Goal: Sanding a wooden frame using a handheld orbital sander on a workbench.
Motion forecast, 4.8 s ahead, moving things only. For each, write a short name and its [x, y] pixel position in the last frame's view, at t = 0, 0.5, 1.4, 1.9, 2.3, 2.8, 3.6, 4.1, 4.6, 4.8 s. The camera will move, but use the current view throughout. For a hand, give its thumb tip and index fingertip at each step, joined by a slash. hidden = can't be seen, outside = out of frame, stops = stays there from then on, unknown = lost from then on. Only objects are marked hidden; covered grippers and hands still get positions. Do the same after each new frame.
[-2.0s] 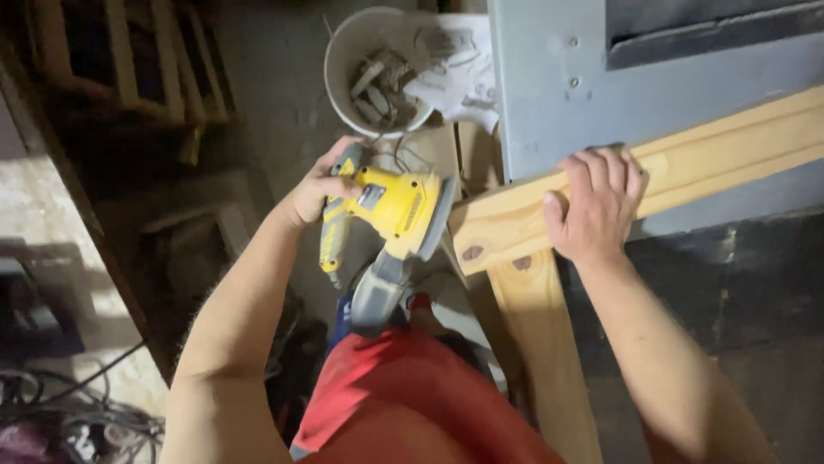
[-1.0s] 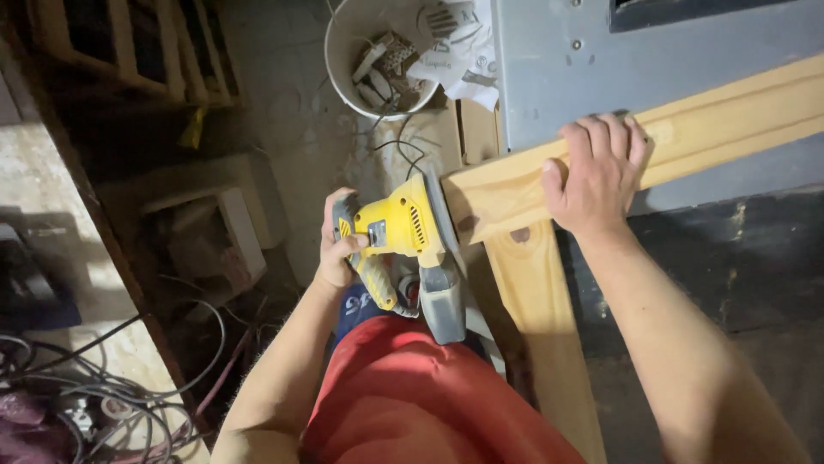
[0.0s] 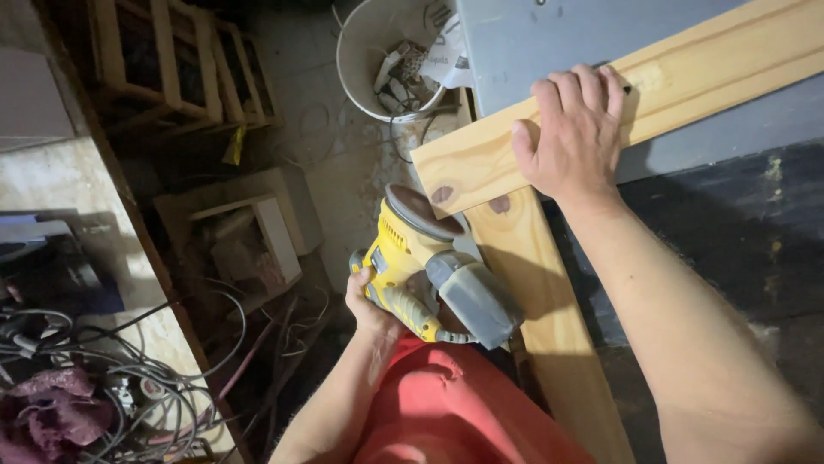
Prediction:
yellow and grey orbital sander: [406, 260] [406, 256] [403, 252] [403, 251] [390, 229] [379, 192] [372, 175] [366, 154] [361, 141] [363, 168]
left hand: [369, 269]/[394, 257] [366, 265]/[392, 254] [362, 262]/[389, 254] [362, 255]/[391, 253] [348, 228]/[377, 214] [337, 180]/[343, 155] [342, 178]/[332, 131] [356, 215]/[335, 146] [354, 196]/[336, 119] [351, 193]/[322, 131]
right hand: [521, 123]/[542, 102] [521, 119]/[540, 99] [521, 119]/[541, 93] [522, 119]/[540, 93] [521, 114]/[538, 90] [522, 113]/[542, 87] stops

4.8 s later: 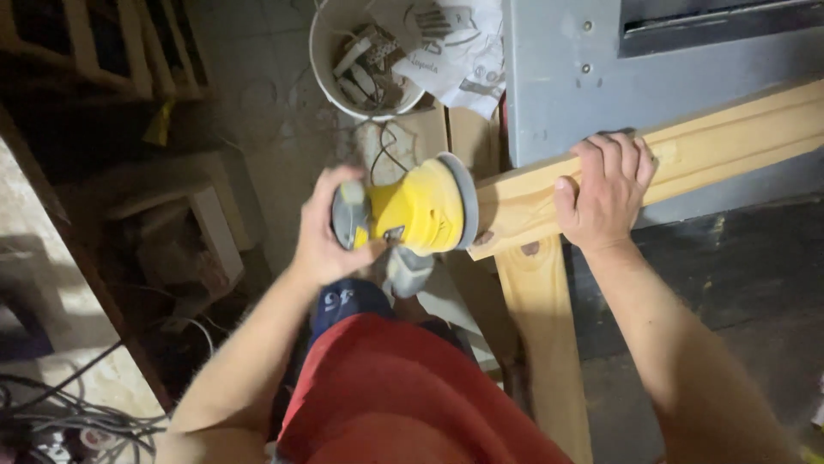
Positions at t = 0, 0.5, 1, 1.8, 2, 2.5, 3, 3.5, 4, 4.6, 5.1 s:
yellow and grey orbital sander: [408, 215] [409, 219] [413, 157] [423, 156] [409, 162] [415, 161] [420, 155] [419, 158] [421, 156] [409, 172] [416, 179]
left hand: [392, 240]/[363, 173] [383, 220]/[374, 166] [406, 124]/[437, 91] [411, 114]/[440, 80] [408, 138]/[437, 102] [413, 140]/[444, 97] [413, 129]/[435, 88] [412, 131]/[436, 96] [422, 139]/[441, 101] [396, 159]/[428, 110] [392, 180]/[417, 109]

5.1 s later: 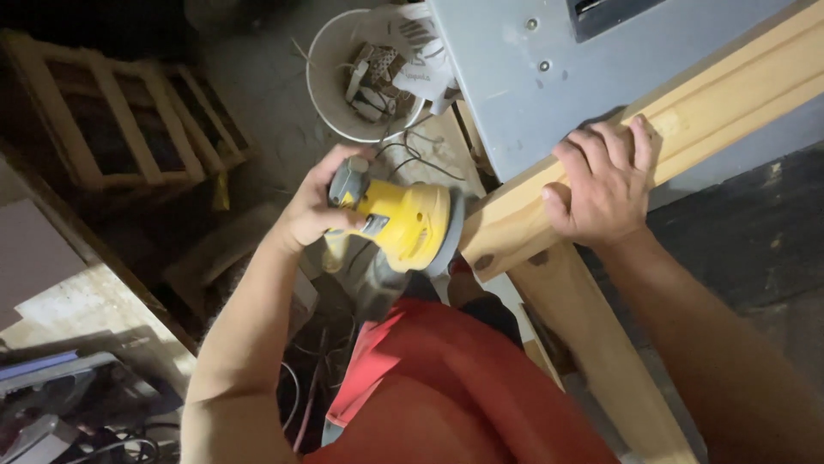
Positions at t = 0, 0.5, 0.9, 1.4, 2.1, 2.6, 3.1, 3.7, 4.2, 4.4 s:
yellow and grey orbital sander: [395, 226] [404, 249] [422, 267] [431, 289] [406, 201] [405, 197] [399, 201] [403, 191] [412, 189] [406, 199]
left hand: [373, 234]/[381, 161] [375, 253]/[367, 208] [391, 274]/[383, 234] [407, 307]/[388, 263] [384, 190]/[405, 141] [397, 181]/[422, 139] [391, 172]/[416, 124] [399, 171]/[424, 129] [409, 168]/[433, 124] [400, 176]/[420, 135]

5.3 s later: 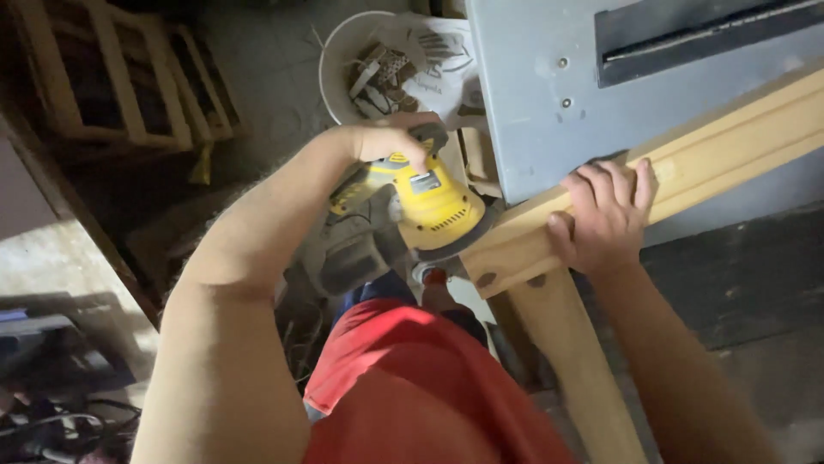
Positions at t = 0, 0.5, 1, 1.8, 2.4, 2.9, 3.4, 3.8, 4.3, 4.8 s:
yellow and grey orbital sander: [425, 204] [385, 246] [409, 276] [373, 247] [414, 281] [406, 268] [410, 279] [402, 272] [398, 260] [411, 209]
left hand: [417, 169]/[441, 134] [364, 239]/[378, 192] [380, 276]/[375, 227] [340, 266]/[322, 221] [383, 296]/[366, 251] [377, 287]/[354, 241] [378, 290]/[357, 243] [369, 283]/[349, 235] [365, 267]/[348, 216] [400, 184]/[426, 159]
right hand: [548, 221]/[568, 180] [552, 213]/[568, 179] [549, 214]/[565, 177] [545, 202]/[564, 175] [543, 203]/[563, 174] [544, 206]/[564, 173] [545, 207]/[564, 174] [546, 209]/[566, 174] [547, 210]/[566, 177] [554, 211]/[568, 183]

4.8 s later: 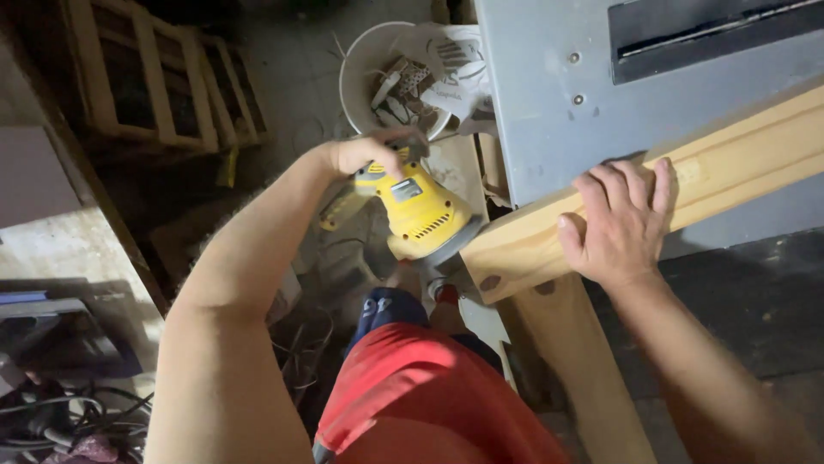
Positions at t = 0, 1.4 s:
yellow and grey orbital sander: [413, 208] [500, 417]
left hand: [402, 180]/[432, 158] [476, 455]/[436, 426]
right hand: [564, 212]/[580, 184] outside/[479, 456]

